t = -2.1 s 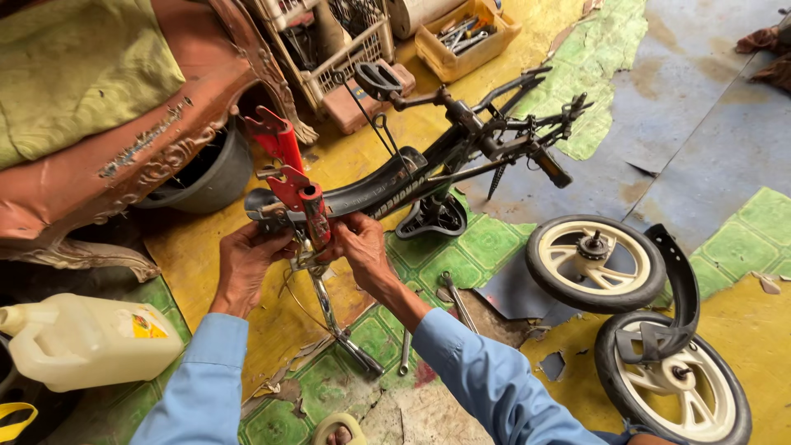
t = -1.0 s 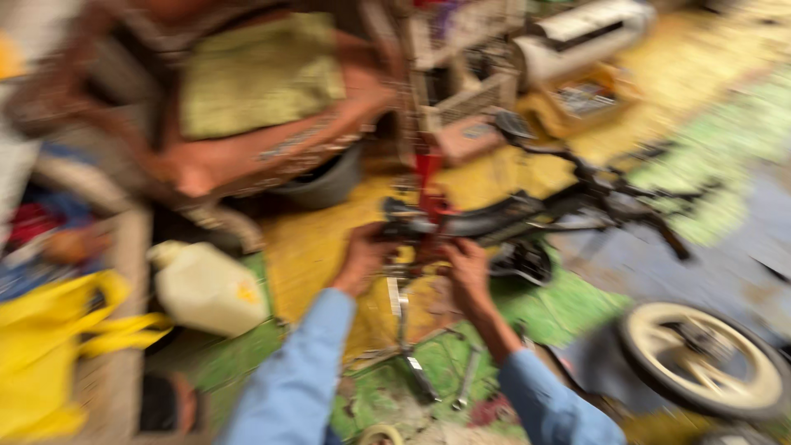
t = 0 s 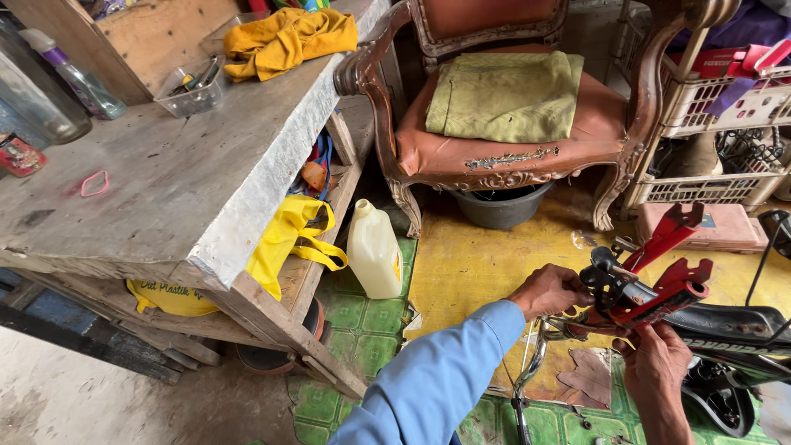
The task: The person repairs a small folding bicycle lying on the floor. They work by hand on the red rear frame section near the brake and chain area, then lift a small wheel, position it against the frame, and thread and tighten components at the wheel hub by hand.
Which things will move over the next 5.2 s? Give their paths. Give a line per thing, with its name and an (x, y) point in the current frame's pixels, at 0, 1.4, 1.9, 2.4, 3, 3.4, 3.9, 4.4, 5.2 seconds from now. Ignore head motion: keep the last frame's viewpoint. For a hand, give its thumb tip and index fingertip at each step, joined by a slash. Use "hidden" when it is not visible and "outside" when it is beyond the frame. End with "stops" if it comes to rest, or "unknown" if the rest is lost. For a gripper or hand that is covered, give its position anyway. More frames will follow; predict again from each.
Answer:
black bicycle frame with red fork: (692, 334) (673, 310) (656, 297) (652, 299) (659, 301) stops
clear plastic tub of tools: (193, 90) (193, 90) (193, 74) (200, 82) (254, 119) (297, 140) (439, 258) (464, 391) (442, 374)
left hand: (597, 303)/(590, 296) (291, 42)/(283, 28) (186, 96)/(176, 84) (190, 88)/(192, 86) (239, 117)/(241, 126) (304, 160)/(297, 160) (426, 295)/(426, 279) (459, 318)/(468, 330) (440, 305)/(442, 310)
right hand: (638, 312)/(634, 307) (633, 298)/(627, 295) (620, 293)/(614, 294) (617, 302)/(612, 303) (483, 312)/(484, 314) (372, 137)/(327, 159) (475, 274)/(466, 277) (489, 389)/(480, 352) (459, 381)/(466, 347)

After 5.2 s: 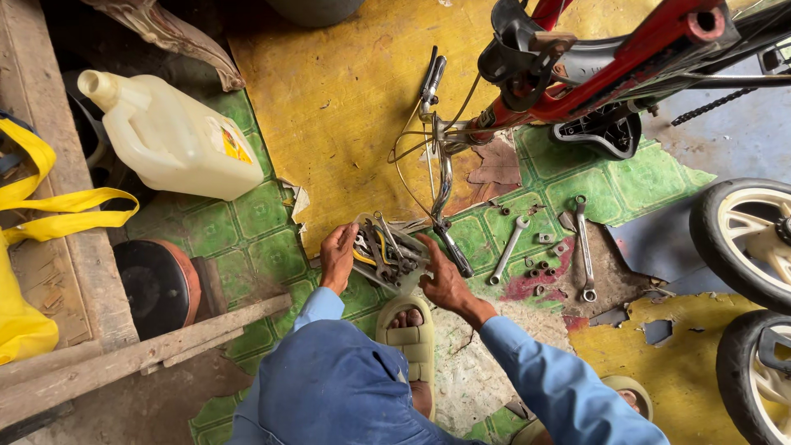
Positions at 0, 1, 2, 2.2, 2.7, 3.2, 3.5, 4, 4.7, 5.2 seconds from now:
black bicycle frame with red fork: (630, 80) (630, 80) (676, 122) (729, 129) (691, 127) (652, 126) (651, 128) (654, 125) (641, 128) (654, 130)
clear plastic tub of tools: (388, 255) (385, 271) stops
small silver wrench: hidden hidden (635, 198) (674, 200) (655, 199) (613, 152) (621, 152) (619, 150) (606, 147) (605, 179)
left hand: (361, 209)/(365, 209) (390, 253)/(368, 222) (684, 181)/(711, 80) (650, 178)/(676, 120) (625, 197)/(668, 132) (587, 162)/(629, 127) (572, 160)/(622, 128) (573, 151)/(613, 98) (570, 148)/(601, 100) (566, 145)/(603, 102)
right hand: (422, 277)/(412, 236) (403, 284)/(405, 276) (671, 147)/(639, 144) (735, 139)/(691, 138) (698, 144)/(649, 152) (618, 148)/(598, 142) (631, 145)/(605, 137) (637, 148)/(613, 137) (615, 149)/(610, 131) (637, 159)/(606, 161)

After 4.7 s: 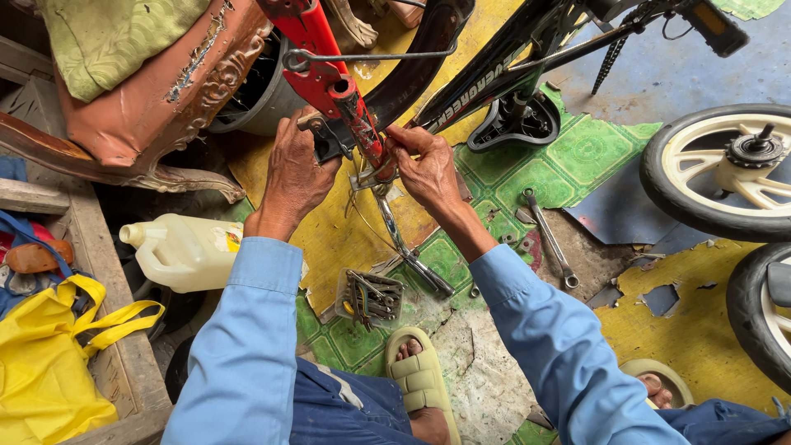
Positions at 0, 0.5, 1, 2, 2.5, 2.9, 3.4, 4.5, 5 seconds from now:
small silver wrench: (386, 141) (380, 164) (394, 145) (397, 143) (397, 140) (388, 140) stops
left hand: (340, 154)/(329, 119) (339, 153)/(325, 120) (336, 162)/(326, 121) (394, 167)/(368, 150) (390, 167)/(359, 151) (392, 164)/(374, 141) (393, 163)/(368, 141) (388, 169)/(366, 141) (385, 165)/(360, 145)
right hand: (389, 141)/(386, 129) (387, 143)/(381, 151) (393, 142)/(387, 134) (399, 144)/(393, 156) (405, 142)/(398, 135) (397, 150)/(393, 132) (399, 147)/(395, 130) (402, 148)/(395, 134) (399, 146)/(390, 136)

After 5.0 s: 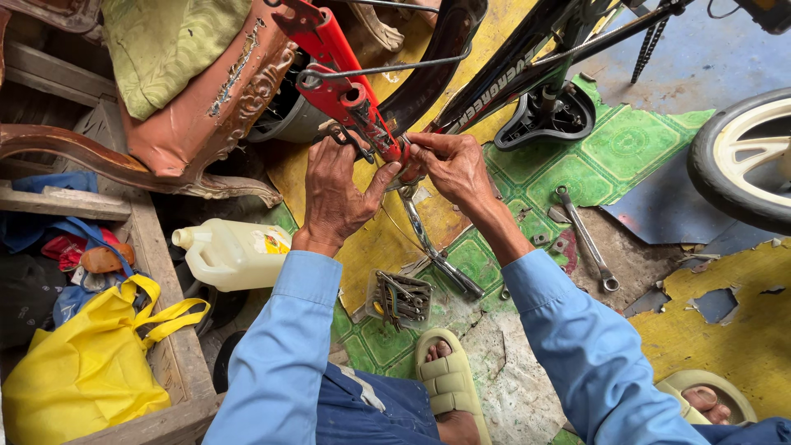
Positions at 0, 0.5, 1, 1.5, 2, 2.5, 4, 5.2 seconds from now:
small silver wrench: (405, 143) (401, 149) (406, 143) (404, 147) (399, 152) (407, 142) (410, 147) (401, 165)
left hand: (397, 166)/(371, 148) (395, 169)/(369, 150) (395, 171)/(369, 154) (395, 172)/(370, 152) (392, 173)/(367, 154) (378, 169)/(366, 154) stops

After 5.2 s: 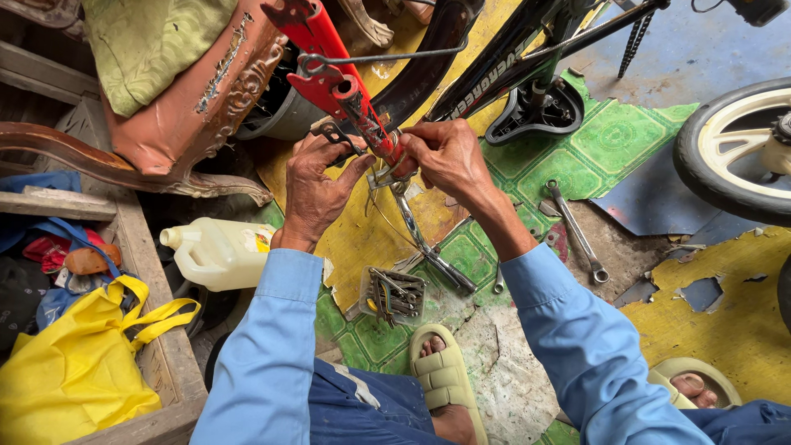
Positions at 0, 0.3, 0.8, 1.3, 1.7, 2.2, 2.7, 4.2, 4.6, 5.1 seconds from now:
small silver wrench: (398, 155) (405, 138) (401, 139) (396, 162) (407, 139) (400, 139) (394, 162) (396, 158) (406, 142) (398, 140)
right hand: (406, 138)/(398, 141) (407, 138)/(399, 126) (404, 141)/(398, 129) (401, 136)/(399, 146) (411, 132)/(402, 130) (403, 139)/(399, 127) (402, 138)/(400, 146) (400, 132)/(395, 144) (415, 130)/(409, 121) (401, 139)/(396, 132)

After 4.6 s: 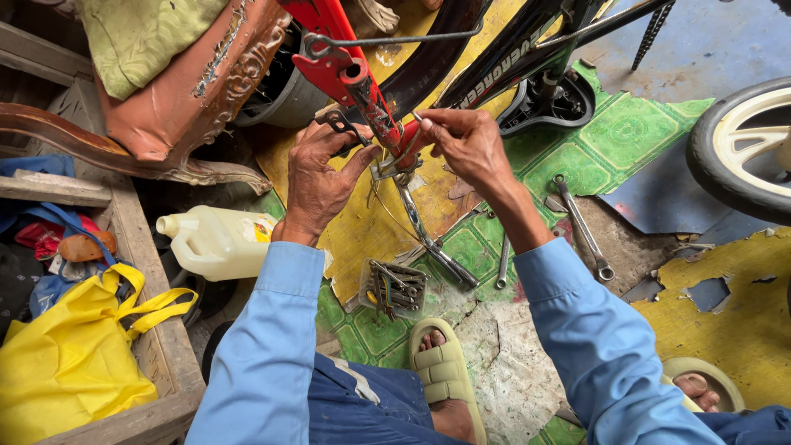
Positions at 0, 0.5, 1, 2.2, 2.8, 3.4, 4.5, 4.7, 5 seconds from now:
small silver wrench: (413, 133) (404, 130) (404, 151) (407, 130) (405, 144) (404, 126) (411, 136) (409, 128) (405, 126)
right hand: (423, 121)/(417, 111) (407, 129)/(402, 122) (406, 122)/(402, 136) (409, 128)/(401, 126) (417, 116)/(411, 134) (408, 129)/(402, 119) (422, 118)/(413, 119) (411, 125)/(403, 120) (409, 129)/(403, 119)

